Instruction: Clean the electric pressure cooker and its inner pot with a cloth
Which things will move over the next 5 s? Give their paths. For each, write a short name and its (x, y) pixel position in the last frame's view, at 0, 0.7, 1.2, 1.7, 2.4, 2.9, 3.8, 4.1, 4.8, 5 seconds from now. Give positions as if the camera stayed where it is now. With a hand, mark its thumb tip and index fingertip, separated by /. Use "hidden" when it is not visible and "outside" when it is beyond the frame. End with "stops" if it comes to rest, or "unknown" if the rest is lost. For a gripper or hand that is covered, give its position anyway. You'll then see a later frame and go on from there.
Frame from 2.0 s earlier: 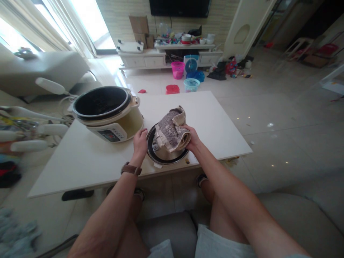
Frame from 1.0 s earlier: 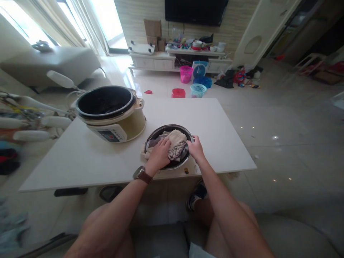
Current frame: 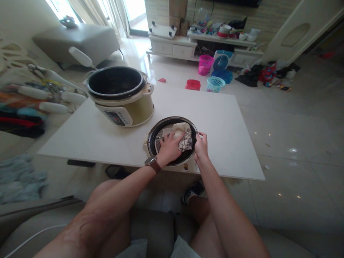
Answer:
beige and brown patterned cloth: (179, 137) (182, 142) (174, 132) (174, 136) (165, 133) (181, 140) (174, 146) (162, 142) (179, 137) (166, 132)
left hand: (182, 148)/(184, 133) (173, 149)/(187, 146) (173, 142)/(181, 129) (164, 142)/(175, 139) (165, 140)/(168, 133) (174, 147)/(185, 141) (161, 148)/(169, 153) (153, 145)/(159, 149) (173, 144)/(183, 140) (165, 139)/(170, 133)

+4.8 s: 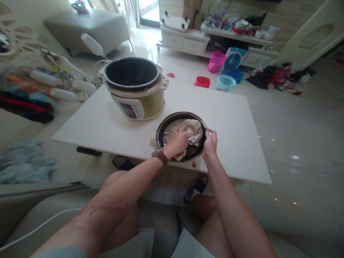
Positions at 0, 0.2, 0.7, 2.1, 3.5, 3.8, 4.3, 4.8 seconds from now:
beige and brown patterned cloth: (190, 134) (177, 128) (191, 134) (194, 139) (180, 128) (194, 135) (186, 131) (177, 115)
round steel pressure cooker lid: (181, 138) (182, 137) (181, 137) (181, 137) (181, 136) (181, 136) (181, 136) (205, 129)
left hand: (184, 141)/(193, 137) (176, 135)/(181, 129) (184, 142)/(193, 137) (185, 146)/(195, 145) (182, 138)/(183, 128) (188, 146)/(197, 140) (182, 140)/(189, 132) (174, 124)/(179, 116)
right hand: (207, 130)/(207, 130) (206, 130)/(207, 131) (207, 131)/(208, 131) (207, 132)/(208, 132) (206, 131)/(207, 131) (206, 132)/(207, 132) (207, 130)/(208, 131) (228, 136)/(230, 137)

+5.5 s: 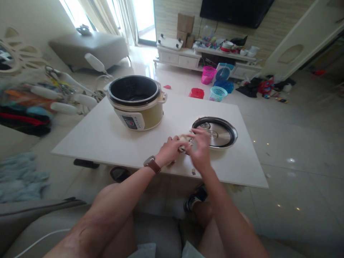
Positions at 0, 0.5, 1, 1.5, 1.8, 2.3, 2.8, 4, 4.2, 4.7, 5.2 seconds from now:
beige and brown patterned cloth: (183, 143) (175, 140) (166, 135) (161, 135) (161, 140) (145, 158) (143, 151) (136, 138) (134, 137) (132, 135) (131, 134)
gold and cream pressure cooker body: (137, 108) (137, 108) (137, 108) (137, 110) (135, 113) (153, 124) (162, 124) (134, 105) stops
gold inner pot with black interior: (134, 90) (134, 90) (134, 90) (134, 90) (134, 90) (134, 90) (134, 90) (132, 84) (132, 83) (130, 82) (141, 62)
right hand: (185, 141)/(186, 136) (141, 162)/(144, 149) (166, 99)/(165, 102) (162, 102)/(159, 103) (159, 110)/(157, 112) (180, 124)/(179, 127) (182, 124)/(186, 126) (124, 96)/(130, 99) (123, 92)/(130, 95) (119, 88)/(130, 91) (136, 35)/(157, 58)

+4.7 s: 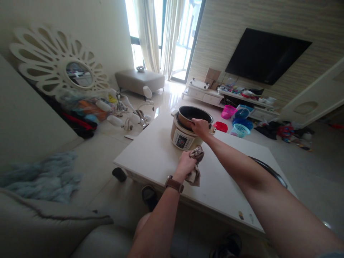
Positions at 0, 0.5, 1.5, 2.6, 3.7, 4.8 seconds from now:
beige and brown patterned cloth: (194, 163) (193, 161) (234, 164) (230, 156) (236, 160) (234, 159)
gold inner pot with black interior: (194, 118) (229, 115) (254, 182) (257, 179) (256, 181) (254, 180)
right hand: (188, 122)/(192, 124) (244, 107)/(250, 118) (250, 170)/(251, 182) (252, 167)/(256, 182) (256, 168)/(257, 183) (255, 168)/(256, 183)

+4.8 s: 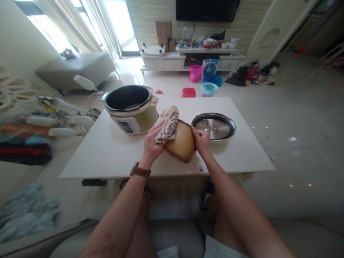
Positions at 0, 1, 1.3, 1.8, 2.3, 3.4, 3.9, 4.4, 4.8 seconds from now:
beige and brown patterned cloth: (167, 125) (164, 126) (166, 125) (155, 129) (167, 126) (153, 134) (169, 127) (151, 131) (170, 130)
left hand: (168, 138)/(168, 125) (167, 137)/(167, 126) (168, 136)/(167, 124) (157, 132)/(158, 128) (167, 138)/(168, 125) (156, 133)/(157, 132) (167, 140)/(169, 128) (154, 133)/(155, 131) (168, 142)/(172, 131)

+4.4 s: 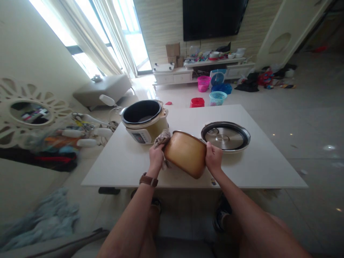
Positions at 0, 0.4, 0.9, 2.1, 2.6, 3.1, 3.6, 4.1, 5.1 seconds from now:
beige and brown patterned cloth: (162, 142) (180, 141) (165, 143) (181, 140) (164, 150) (174, 137) (175, 137) (164, 138) (176, 139)
gold inner pot with black interior: (185, 153) (191, 157) (188, 154) (193, 155) (187, 154) (187, 154) (189, 155) (186, 154) (189, 155)
left hand: (165, 144)/(166, 142) (178, 153)/(181, 142) (166, 144)/(168, 142) (179, 153)/(182, 140) (166, 145)/(169, 144) (173, 149)/(177, 138) (175, 150)/(176, 137) (165, 142)/(166, 138) (176, 152)/(179, 142)
right hand: (207, 141)/(210, 155) (205, 138)/(210, 153) (209, 139)/(214, 153) (209, 138)/(212, 151) (208, 140)/(213, 153) (205, 140)/(208, 152) stops

